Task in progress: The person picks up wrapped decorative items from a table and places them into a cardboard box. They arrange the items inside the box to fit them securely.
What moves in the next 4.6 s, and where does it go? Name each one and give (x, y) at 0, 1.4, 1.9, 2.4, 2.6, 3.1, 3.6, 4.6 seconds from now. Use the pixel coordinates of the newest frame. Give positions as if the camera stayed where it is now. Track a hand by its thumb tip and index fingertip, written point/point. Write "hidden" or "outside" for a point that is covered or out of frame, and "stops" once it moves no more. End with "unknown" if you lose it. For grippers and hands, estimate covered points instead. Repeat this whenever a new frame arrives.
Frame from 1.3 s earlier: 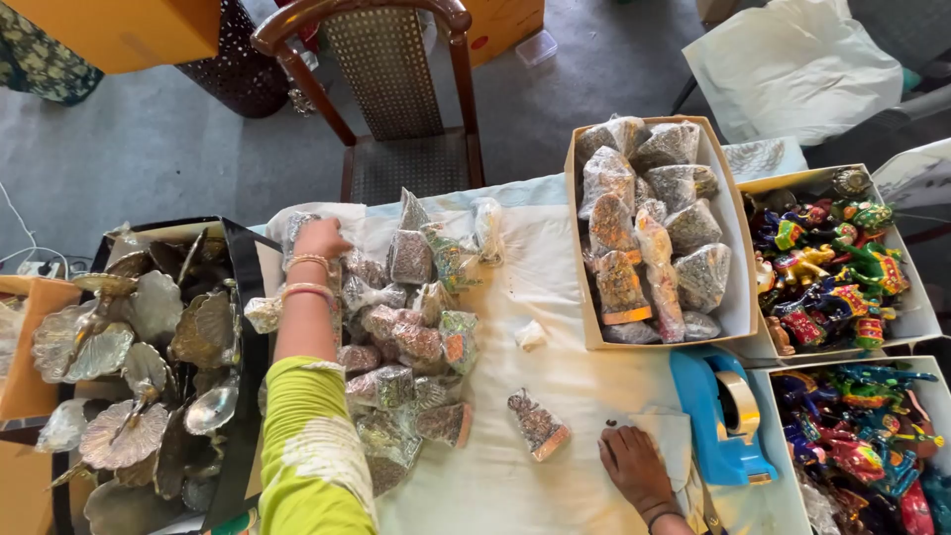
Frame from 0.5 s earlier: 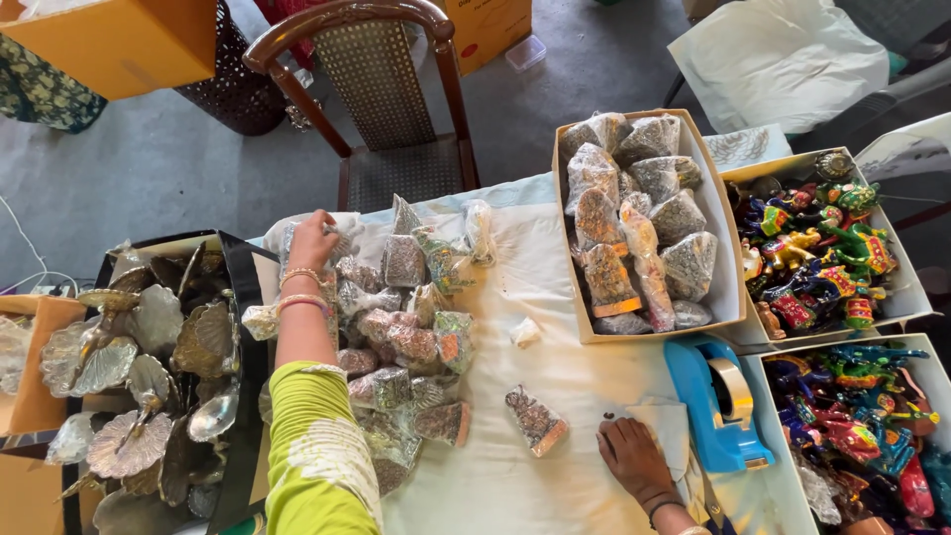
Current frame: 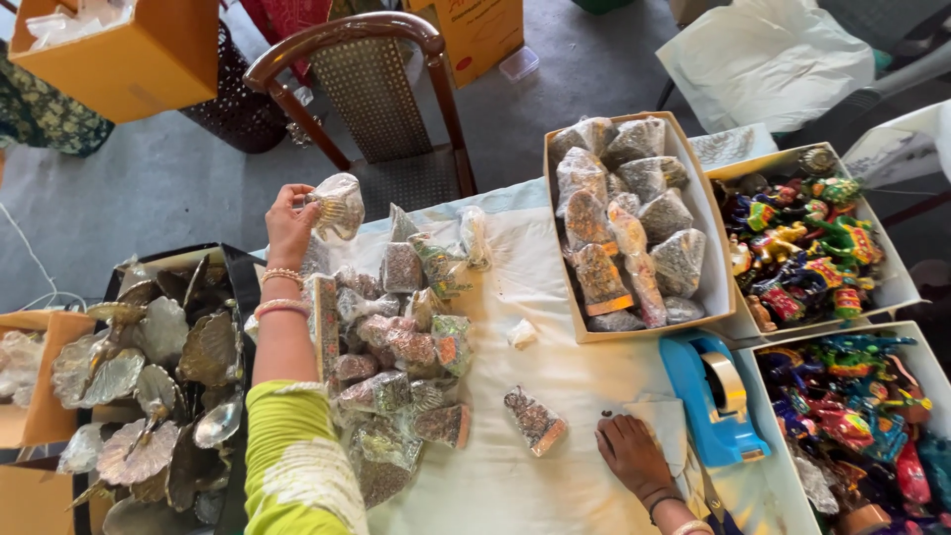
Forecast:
wrapped gold shell-shaped ornament: (337, 207) (640, 290) (640, 282) stops
wrapped white figurine with dark base: (474, 238) (474, 238) (474, 238) (474, 238) (474, 238) (474, 238) (465, 231) (496, 222)
left hand: (317, 204)/(312, 190) (644, 263)/(647, 252) (625, 308)/(642, 287) (468, 448)/(464, 426) (482, 451)/(481, 428) (488, 448)/(483, 426) stops
right hand: (598, 436)/(602, 429) (593, 433)/(597, 426) (593, 433)/(596, 425) (577, 432)/(580, 423) (573, 430)/(582, 418) (481, 276)/(485, 266) (456, 202)/(458, 195) (514, 218)/(514, 198)

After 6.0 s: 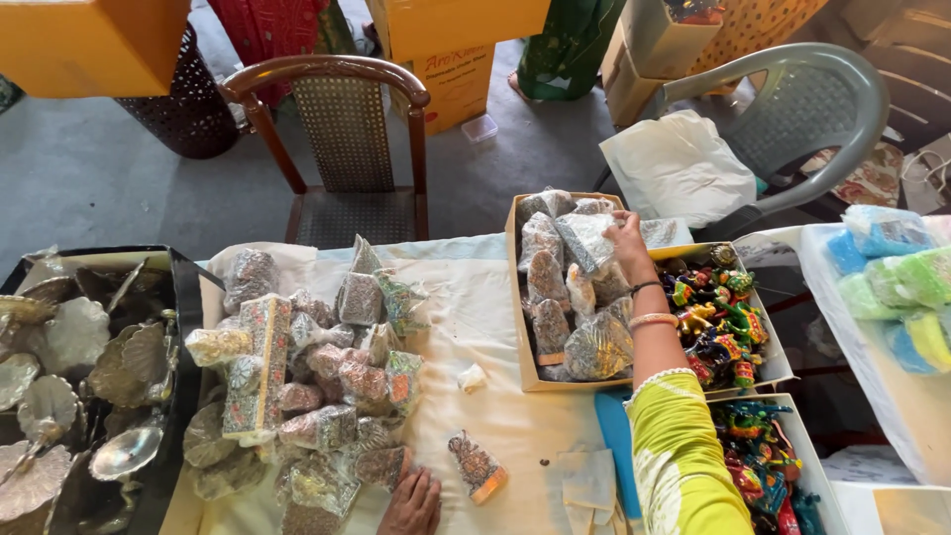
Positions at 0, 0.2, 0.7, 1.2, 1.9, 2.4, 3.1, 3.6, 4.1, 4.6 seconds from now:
wrapped green patterned figurine: (398, 302) (398, 302) (398, 302) (398, 302) (451, 277) (460, 270) (437, 269) (451, 299) (573, 320) (568, 336)
right hand: (605, 229)/(614, 212) (607, 235)/(614, 224) (598, 220)/(622, 206) (417, 285)/(429, 262) (455, 278)/(452, 260) (453, 288)/(462, 262) (445, 290)/(443, 256) (459, 320)/(454, 284) (593, 340)/(577, 315) (605, 348)/(593, 324)

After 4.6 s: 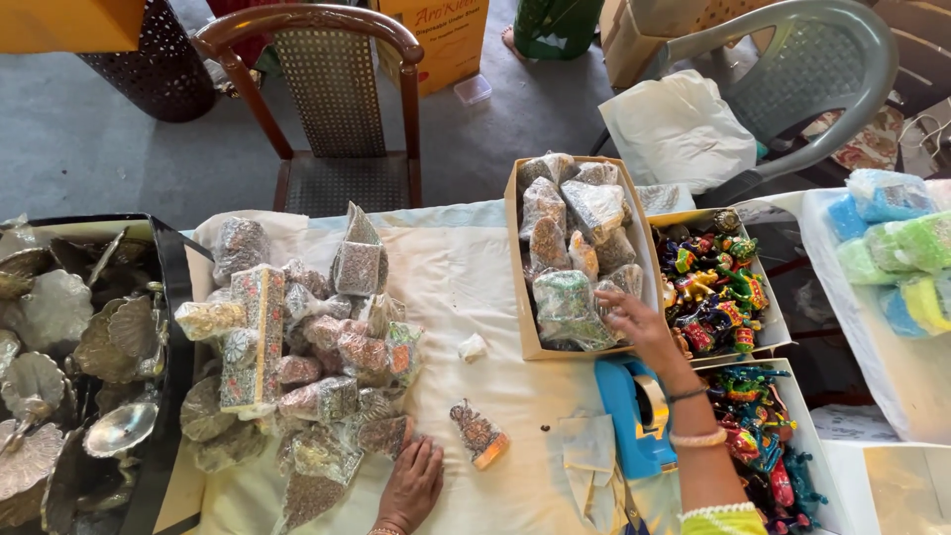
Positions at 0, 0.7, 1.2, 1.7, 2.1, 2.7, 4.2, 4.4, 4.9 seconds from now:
wrapped green and orange elephant: (403, 351) (403, 351) (403, 351) (415, 344) (432, 342) (644, 250) (617, 259) stops
right hand: (608, 319)/(596, 294) (602, 324)/(582, 289) (474, 327)/(470, 305) (411, 370)/(411, 327) (433, 342)/(444, 332) (659, 256)/(673, 252) (376, 325)/(361, 295) (384, 319)/(376, 300) (387, 298)/(376, 272)

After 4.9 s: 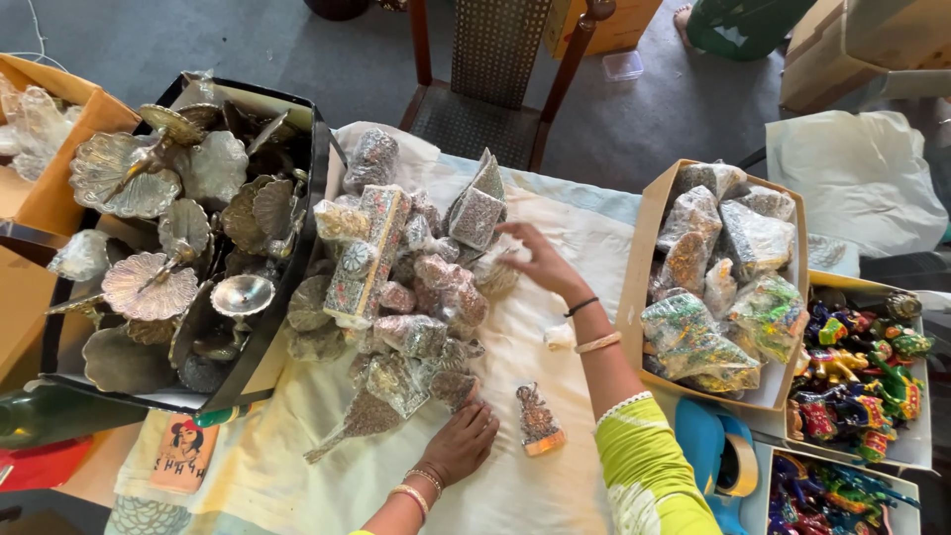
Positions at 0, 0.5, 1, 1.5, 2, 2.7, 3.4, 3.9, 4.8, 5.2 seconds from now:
small wrapped reddish figurine: (465, 303) (465, 303) (512, 320) (500, 325) (694, 294) (706, 292) (722, 300) stops
tiny white wrapped item: (559, 337) (559, 337) (559, 337) (559, 337) (559, 337) (559, 337) (559, 337) (574, 319) (686, 274) (685, 273)
right hand: (498, 263)/(495, 234) (478, 233)/(480, 238) (521, 334)/(527, 302) (500, 335)/(505, 313) (713, 297)/(697, 297) (718, 308)/(719, 302) (574, 339)/(572, 323) (586, 326)/(574, 300) (687, 271)/(701, 262) (696, 270)/(695, 264)

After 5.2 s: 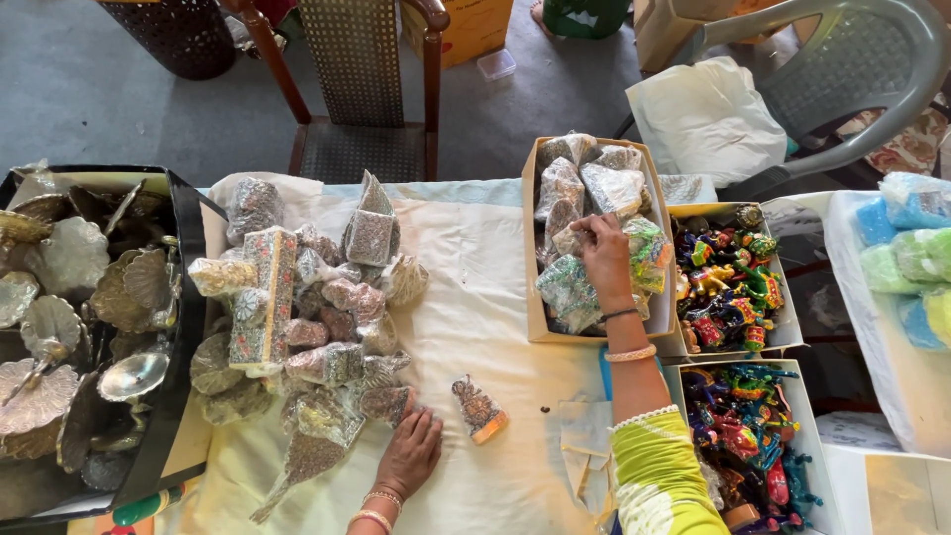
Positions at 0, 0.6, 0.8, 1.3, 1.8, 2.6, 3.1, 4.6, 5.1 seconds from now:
wrapped pink patterned figurine: (354, 299) (354, 299) (354, 299) (356, 294) (353, 296) (517, 232) (611, 172) (592, 193) (592, 193)
right hand: (577, 233)/(575, 228) (577, 233)/(579, 223) (526, 235)/(528, 229) (364, 306)/(366, 289) (356, 315)/(355, 278) (497, 240)/(524, 215) (594, 188)/(629, 179) (501, 252)/(503, 252) (382, 321)/(382, 313)

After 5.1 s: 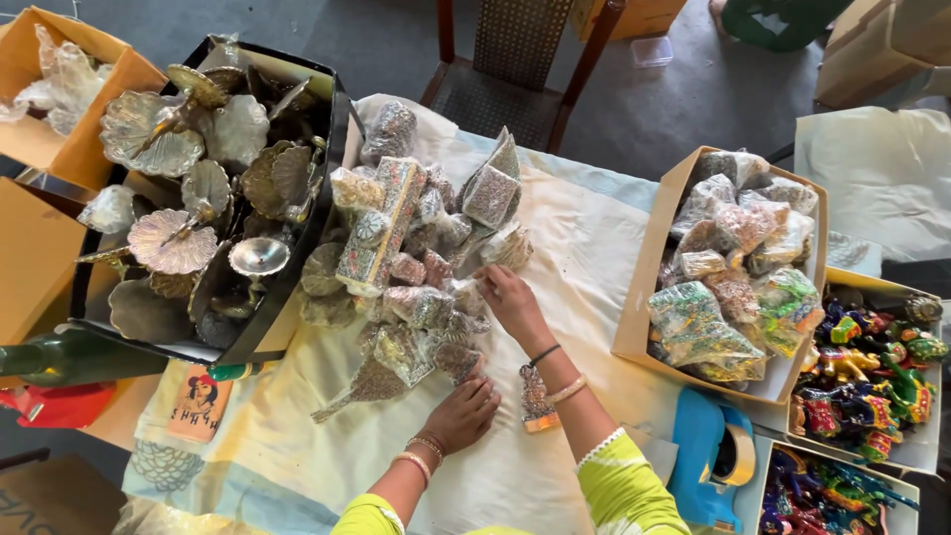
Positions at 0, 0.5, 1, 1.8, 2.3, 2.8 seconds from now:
deity figurine with orange base: (538, 401) (538, 401) (538, 401) (525, 447) (512, 380) (444, 256)
left hand: (489, 413)/(496, 393) (490, 414)/(496, 395) (487, 412)/(494, 394) (518, 445)/(515, 416) (505, 368)/(507, 366) (435, 235)/(429, 230)
right hand: (476, 287)/(478, 280) (424, 333)/(432, 289) (498, 340)/(512, 308) (520, 489)/(545, 450) (561, 479)/(567, 458) (562, 482)/(569, 461)

